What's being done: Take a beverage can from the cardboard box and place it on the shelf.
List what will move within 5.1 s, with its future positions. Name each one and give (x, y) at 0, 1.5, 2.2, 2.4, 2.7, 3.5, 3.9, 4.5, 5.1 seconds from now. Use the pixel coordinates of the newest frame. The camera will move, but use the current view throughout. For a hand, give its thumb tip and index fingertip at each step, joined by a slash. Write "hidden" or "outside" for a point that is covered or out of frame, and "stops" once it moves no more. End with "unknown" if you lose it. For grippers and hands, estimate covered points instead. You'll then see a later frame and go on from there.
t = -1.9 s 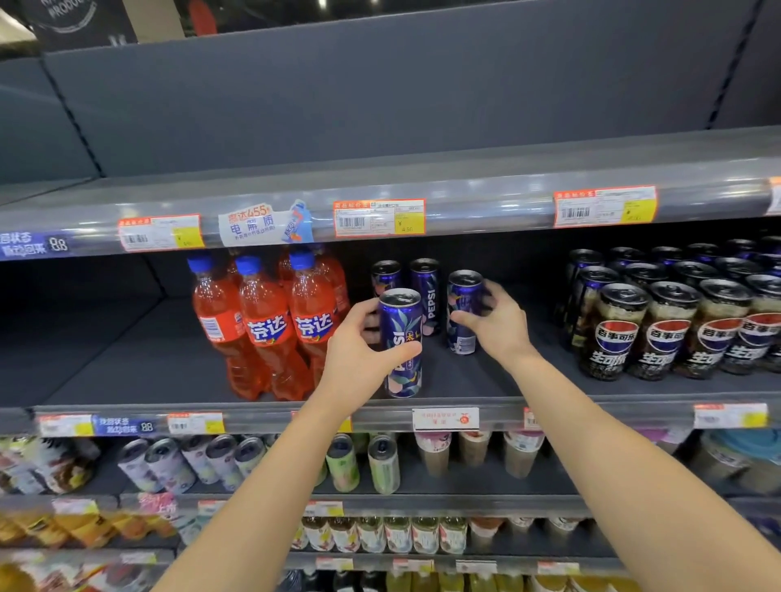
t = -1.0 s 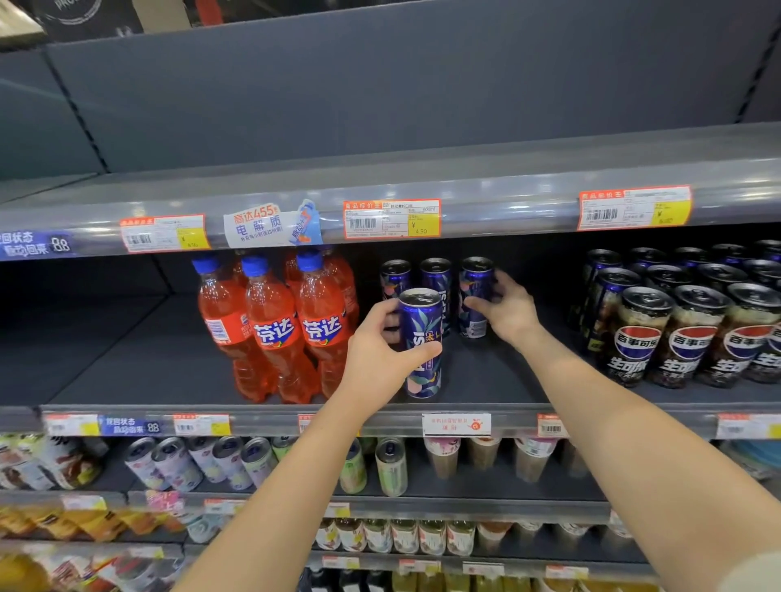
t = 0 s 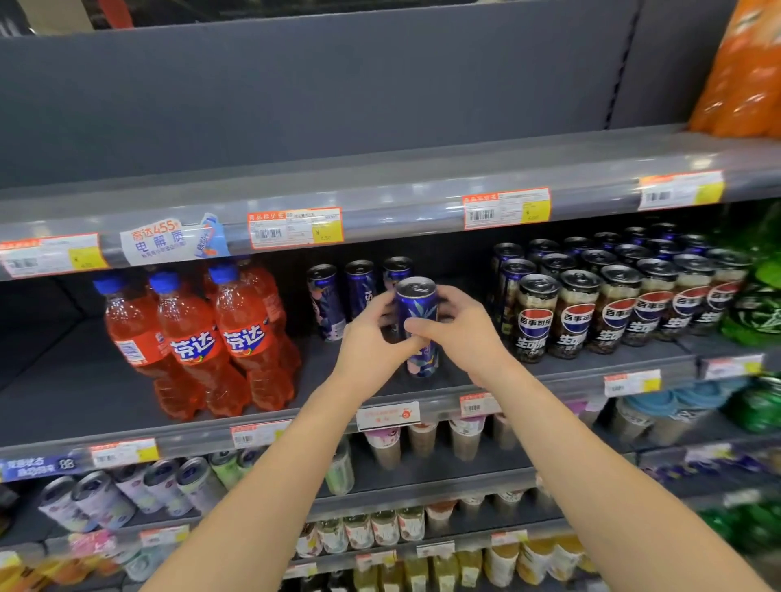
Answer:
slim blue Pepsi can: (419, 326) (439, 292) (439, 291) (440, 291) (441, 291) (439, 295) (439, 295) hidden hidden
left hand: (424, 338)/(403, 293) (377, 348)/(371, 319) (379, 353)/(371, 321) (380, 354)/(371, 322) (383, 353)/(374, 323) (426, 387)/(417, 353) (558, 549)/(532, 493) outside unknown
right hand: (408, 325)/(420, 296) (428, 304)/(448, 267) (429, 300)/(448, 265) (430, 302)/(448, 268) (435, 308)/(450, 284) (482, 382)/(478, 364) (674, 567)/(664, 536) unknown

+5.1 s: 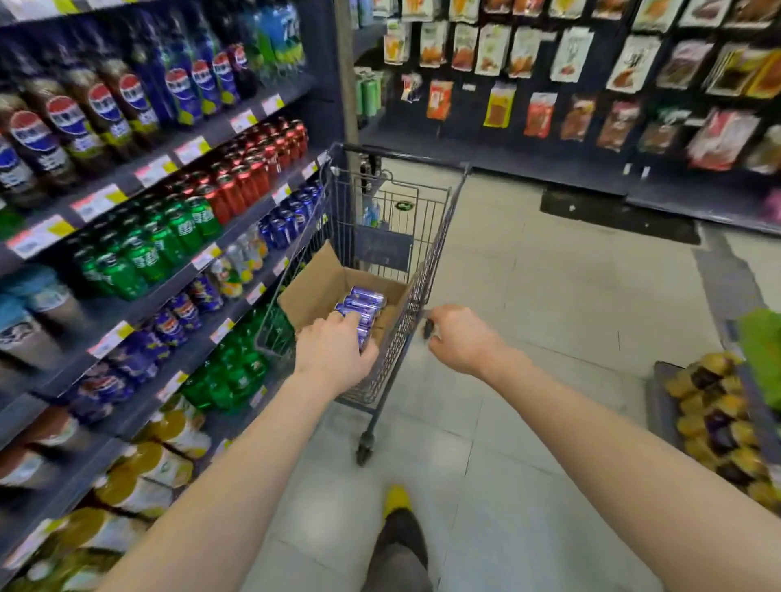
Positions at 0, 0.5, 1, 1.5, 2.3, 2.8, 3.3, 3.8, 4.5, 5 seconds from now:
slim blue Pepsi can: hidden hidden hidden (345, 280) (352, 313) (352, 314) (340, 274) (319, 219) (286, 217) (110, 354)
slim blue Pepsi can with pink peaches: hidden hidden (335, 332) (335, 332) (334, 333) (340, 334) (333, 294) (301, 247) (282, 263) (82, 497)
left hand: (374, 338)/(355, 326) (358, 272)/(346, 273) (328, 275)/(317, 282) (336, 287)/(323, 296) (331, 319)/(319, 333) (341, 322)/(324, 334) (339, 284)/(316, 288) (311, 240)/(281, 240) (286, 249)/(236, 258) (100, 451)/outside
right hand: (437, 338)/(430, 335) (396, 260)/(395, 259) (357, 258)/(356, 257) (347, 268)/(347, 271) (340, 315)/(347, 310) (340, 318)/(345, 309) (333, 278)/(330, 268) (311, 222)/(305, 210) (286, 207)/(253, 209) (76, 361)/(31, 340)

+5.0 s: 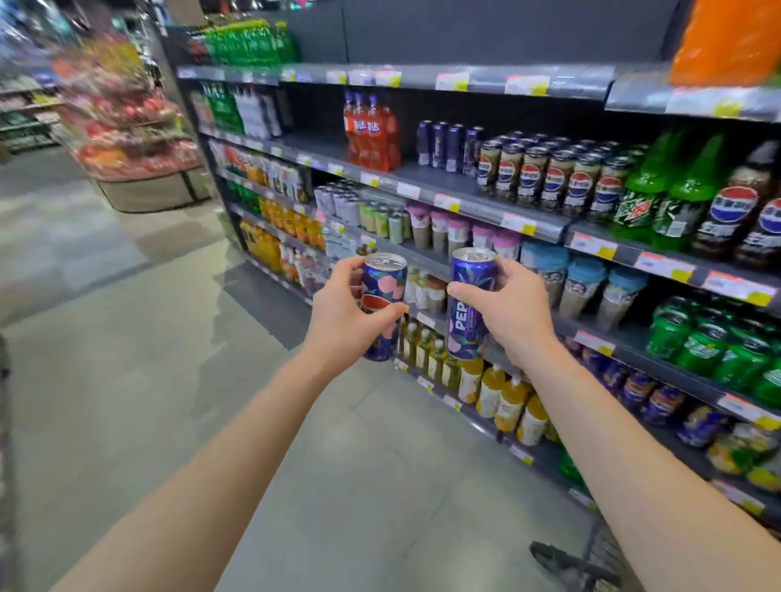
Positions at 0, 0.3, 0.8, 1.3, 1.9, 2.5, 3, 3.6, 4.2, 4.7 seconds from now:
slim blue Pepsi can: (470, 303) (398, 233) (367, 168) (379, 146) (387, 142) (395, 145) (403, 145) (409, 142) (387, 123) (387, 123)
slim blue Pepsi can with pink peaches: (383, 306) (319, 236) (319, 172) (335, 141) (341, 128) (347, 124) (347, 124) (349, 122) (371, 121) (387, 127)
left hand: (402, 307)/(369, 261) (340, 237)/(314, 200) (335, 173)/(314, 150) (349, 147)/(336, 129) (358, 142)/(356, 125) (367, 143)/(367, 126) (369, 146)/(367, 126) (374, 148)/(372, 127) (396, 150)/(400, 130) (390, 145)/(395, 130)
right hand: (450, 284)/(467, 266) (379, 215)/(398, 199) (354, 156)/(365, 145) (368, 137)/(379, 126) (382, 137)/(393, 130) (389, 141)/(402, 133) (396, 139)/(416, 133) (400, 141)/(427, 139) (389, 139)/(401, 130) (407, 144)/(418, 137)

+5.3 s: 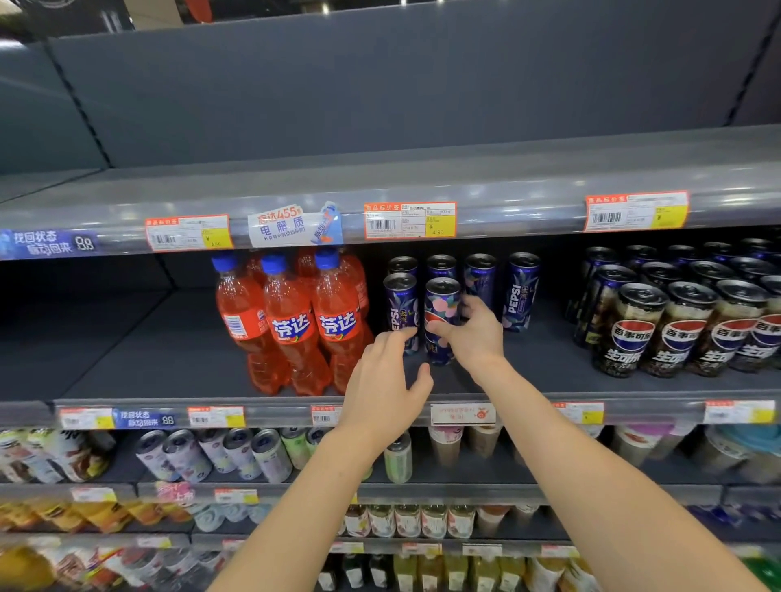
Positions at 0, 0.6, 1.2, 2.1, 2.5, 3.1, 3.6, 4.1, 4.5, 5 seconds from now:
slim blue Pepsi can with pink peaches: (442, 321) (441, 314) (439, 318) (540, 357) hidden hidden hidden hidden hidden hidden
left hand: (424, 363)/(413, 324) (425, 379)/(416, 343) (424, 379)/(416, 341) outside outside outside outside outside outside outside
right hand: (430, 324)/(453, 295) (429, 319)/(447, 291) (438, 329)/(467, 300) outside outside unknown

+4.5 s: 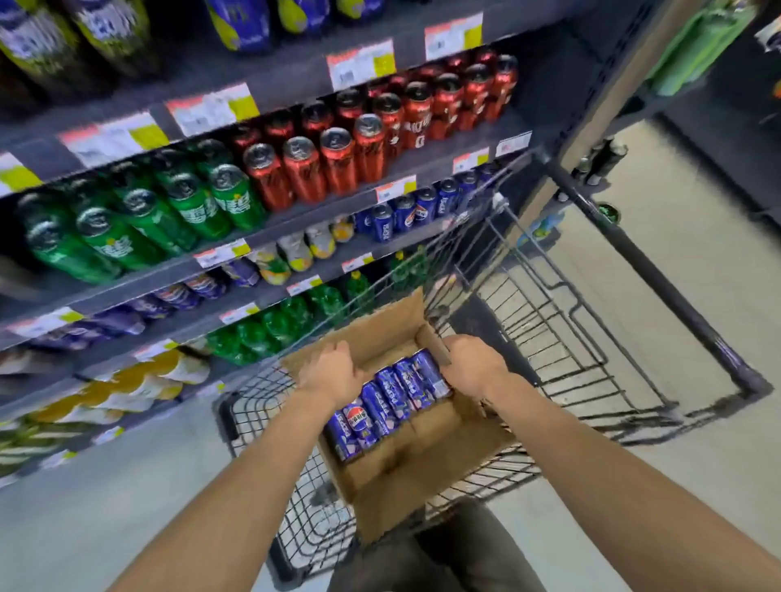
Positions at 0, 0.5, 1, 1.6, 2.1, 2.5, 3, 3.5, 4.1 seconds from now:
slim blue Pepsi can: (394, 393) (394, 393) (394, 393) (394, 393) (393, 391) (393, 384) (395, 360) (393, 344) (367, 498)
slim blue Pepsi can: (378, 408) (378, 408) (378, 408) (378, 408) (375, 401) (373, 394) (368, 375) (345, 374) outside
left hand: (361, 369)/(344, 356) (352, 399)/(332, 390) (372, 393)/(355, 384) (386, 388)/(349, 392) (385, 391)/(355, 386) (386, 395)/(361, 383) (384, 379)/(355, 359) (363, 371)/(320, 342) outside
right hand: (446, 362)/(445, 357) (412, 361)/(411, 358) (395, 373)/(401, 358) (380, 390)/(394, 365) (382, 390)/(385, 367) (390, 393)/(389, 366) (388, 379)/(391, 343) (385, 347)/(392, 306) (327, 512)/(300, 390)

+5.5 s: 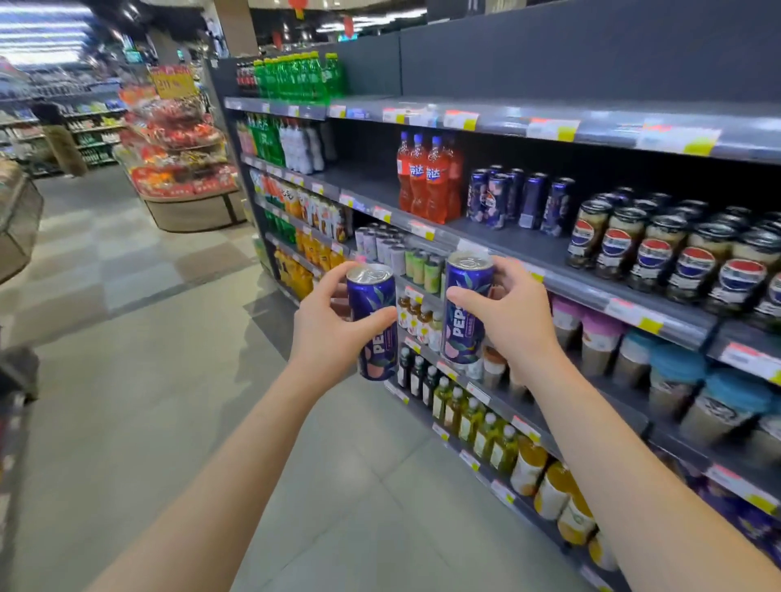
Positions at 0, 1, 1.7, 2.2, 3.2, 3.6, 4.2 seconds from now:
slim blue Pepsi can: (465, 308) (424, 175) (474, 173) (480, 174) (472, 157) stops
slim blue Pepsi can: (375, 322) (398, 193) (444, 192) (448, 191) (461, 192) (485, 195) (527, 209)
left hand: (393, 310)/(365, 265) (411, 197)/(407, 176) (456, 199)/(459, 177) (459, 198)/(462, 176) (475, 198)/(478, 176) (498, 195)/(506, 175) (479, 211)/(483, 199)
right hand: (450, 289)/(469, 264) (444, 194)/(463, 181) (500, 195)/(525, 189) (503, 208)/(533, 196) (508, 211)/(524, 197) (486, 207)/(509, 191) (520, 216)/(552, 205)

